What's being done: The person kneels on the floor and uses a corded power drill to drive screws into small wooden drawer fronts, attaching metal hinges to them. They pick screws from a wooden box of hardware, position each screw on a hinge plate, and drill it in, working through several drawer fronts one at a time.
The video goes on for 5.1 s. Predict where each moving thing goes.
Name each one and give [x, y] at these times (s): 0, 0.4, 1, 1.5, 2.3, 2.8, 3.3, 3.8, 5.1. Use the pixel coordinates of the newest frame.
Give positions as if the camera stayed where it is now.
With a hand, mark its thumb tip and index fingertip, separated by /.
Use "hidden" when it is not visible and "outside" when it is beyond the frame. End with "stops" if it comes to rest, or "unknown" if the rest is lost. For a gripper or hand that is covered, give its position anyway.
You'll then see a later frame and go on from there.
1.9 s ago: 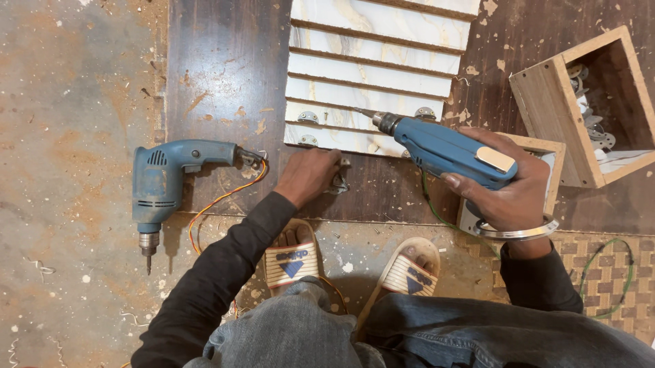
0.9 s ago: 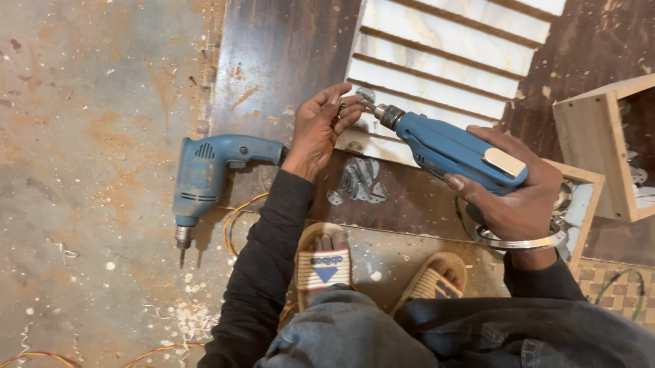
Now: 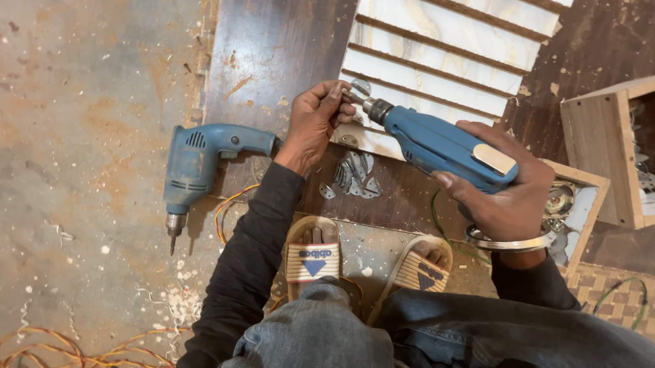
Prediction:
blue power drill with green cord: [446, 148] [461, 146] [450, 93] [442, 100] [446, 100] [449, 97] [443, 85] [398, 78] [407, 80]
left hand: [337, 87]/[348, 87] [350, 90]/[360, 93] [359, 92]/[377, 84] [364, 97]/[378, 82] [354, 104]/[355, 81] [351, 97]/[352, 87] [354, 109]/[352, 90] stops
right hand: [439, 177]/[463, 128] [458, 173]/[480, 126] [442, 114]/[465, 71] [433, 122]/[454, 71] [442, 125]/[457, 71] [443, 122]/[459, 70] [446, 112]/[454, 54] [407, 112]/[399, 43] [420, 116]/[414, 50]

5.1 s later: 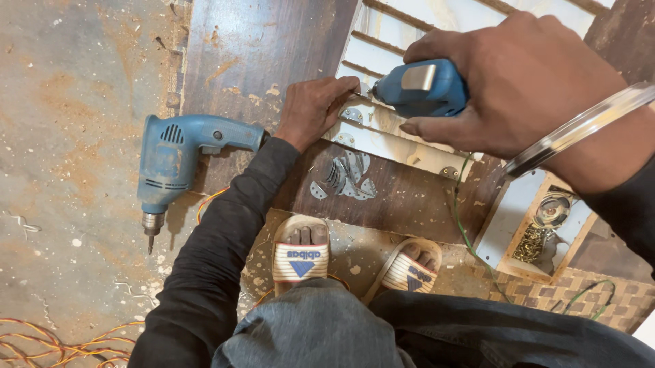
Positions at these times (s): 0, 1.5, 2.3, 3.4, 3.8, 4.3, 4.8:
blue power drill with green cord: [420, 88] [468, 86] [476, 112] [459, 115] [476, 104] [445, 87] [423, 91]
handful of small screws: hidden hidden [350, 75] [339, 103] [355, 73] hidden hidden
left hand: [351, 97]/[355, 82] [302, 63]/[311, 62] [339, 72]/[352, 74] [337, 70]/[349, 73] [350, 67]/[358, 71] [346, 95]/[363, 68] [341, 100]/[354, 74]
right hand: [431, 132]/[431, 52] [456, 134]/[466, 50] [461, 156]/[491, 75] [453, 156]/[475, 74] [468, 145]/[495, 65] [442, 117]/[458, 53] [414, 123]/[431, 55]

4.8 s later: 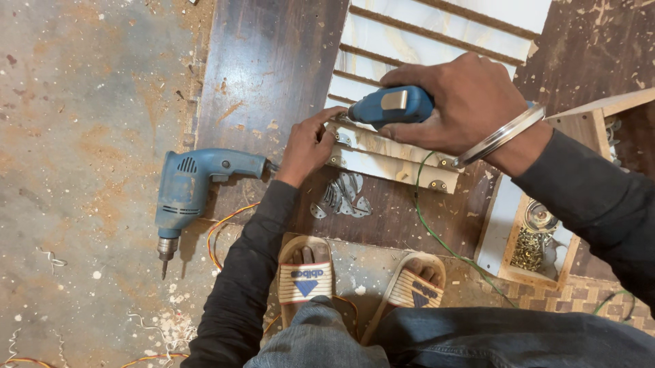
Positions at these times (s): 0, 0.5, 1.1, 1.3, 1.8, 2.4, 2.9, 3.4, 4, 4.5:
blue power drill with green cord: [391, 106] [352, 93] [352, 112] [379, 115] [434, 155] [437, 160] [449, 173] [474, 169] [493, 188] [553, 211]
handful of small screws: hidden hidden hidden [309, 135] [328, 122] [334, 121] [335, 128] hidden hidden hidden
left hand: [331, 129]/[340, 107] [339, 131]/[325, 109] [338, 126]/[329, 111] [298, 104]/[306, 104] [322, 114]/[332, 114] [326, 123]/[336, 116] [325, 121]/[338, 125] [351, 180]/[360, 171] [344, 180]/[335, 177] [369, 195]/[354, 193]
right hand: [386, 133]/[393, 78] [352, 131]/[363, 83] [373, 126]/[359, 95] [384, 139]/[374, 92] [433, 191]/[439, 125] [429, 195]/[440, 131] [450, 204]/[455, 147] [472, 195]/[490, 147] [490, 210]/[512, 167] [557, 242]/[581, 203]

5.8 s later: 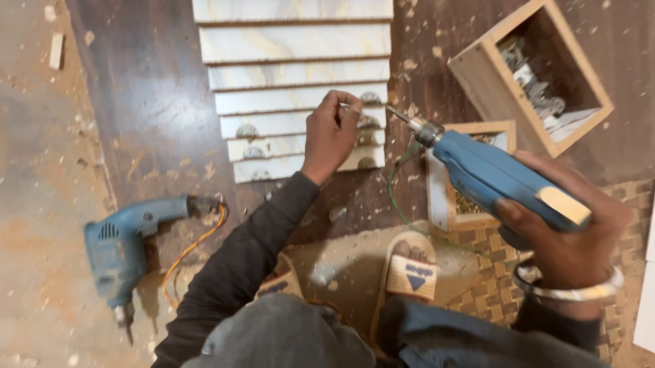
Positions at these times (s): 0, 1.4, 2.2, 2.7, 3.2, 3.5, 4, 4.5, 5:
blue power drill with green cord: [496, 179] outside [644, 198] outside [554, 172] [467, 169] [472, 169] [505, 140] [486, 111]
handful of small brass screws: hidden hidden hidden hidden [398, 148] [331, 118] [341, 115] [372, 88] hidden
left hand: [355, 108]/[353, 110] [463, 210]/[464, 175] [449, 212]/[441, 208] [486, 196]/[469, 210] [393, 145]/[404, 139] [323, 120]/[333, 113] [335, 114]/[345, 107] [363, 85]/[374, 94] [367, 105]/[357, 99]
right hand: [500, 195]/[528, 154] [647, 233]/outside outside [632, 231]/outside [587, 208]/[595, 159] [477, 188]/[486, 148] [475, 191]/[484, 148] [509, 160]/[518, 111] [483, 130]/[494, 89]

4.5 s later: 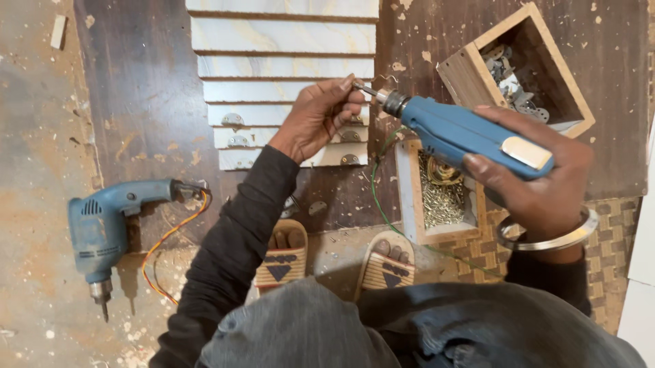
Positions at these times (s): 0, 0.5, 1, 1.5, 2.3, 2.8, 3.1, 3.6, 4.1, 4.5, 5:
blue power drill with green cord: [469, 138] [456, 111] [437, 104] [435, 99] [401, 58] [398, 51] [388, 61] [384, 71] [375, 82] [397, 56] [415, 34]
handful of small brass screws: [354, 85] hidden hidden hidden hidden hidden hidden hidden hidden hidden [318, 79]
left hand: [345, 81]/[356, 91] [353, 103]/[344, 96] [351, 101]/[346, 102] [351, 101]/[348, 101] [352, 102]/[347, 101] [346, 105]/[346, 103] [348, 106]/[347, 104] [346, 105]/[347, 104] [348, 103]/[345, 104] [344, 96]/[346, 94] [313, 64]/[331, 67]
right hand: [471, 157]/[483, 112] [452, 129]/[465, 90] [433, 122]/[443, 85] [432, 120]/[439, 80] [393, 81]/[403, 41] [395, 77]/[397, 38] [392, 74]/[395, 42] [388, 90]/[387, 48] [377, 89]/[377, 51] [405, 86]/[401, 35] [414, 75]/[421, 4]

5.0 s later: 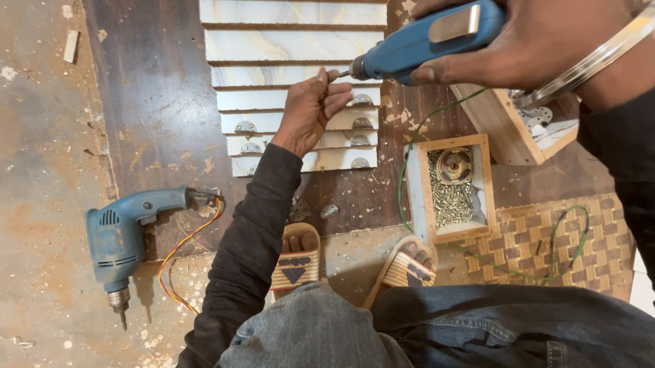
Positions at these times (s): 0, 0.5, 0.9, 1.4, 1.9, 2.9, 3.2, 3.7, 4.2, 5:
blue power drill with green cord: [430, 43] [418, 62] [421, 67] [418, 70] [420, 71] [402, 72] [401, 70] [406, 73] [387, 60] [379, 81]
handful of small brass screws: [327, 86] [324, 110] [335, 88] [339, 88] [338, 85] hidden hidden hidden hidden hidden
left hand: [323, 71]/[340, 74] [319, 83]/[332, 84] [331, 80]/[340, 77] [333, 85]/[342, 79] [332, 82]/[343, 81] [350, 106]/[363, 93] [348, 107]/[363, 94] [346, 111]/[359, 100] [306, 97]/[320, 90] [358, 116]/[340, 110]
right hand: [430, 82]/[435, 15] [411, 106]/[425, 36] [411, 110]/[426, 39] [410, 108]/[422, 40] [412, 107]/[428, 41] [392, 97]/[414, 49] [395, 94]/[414, 48] [406, 97]/[416, 51] [391, 87]/[391, 35] [384, 100]/[390, 57]

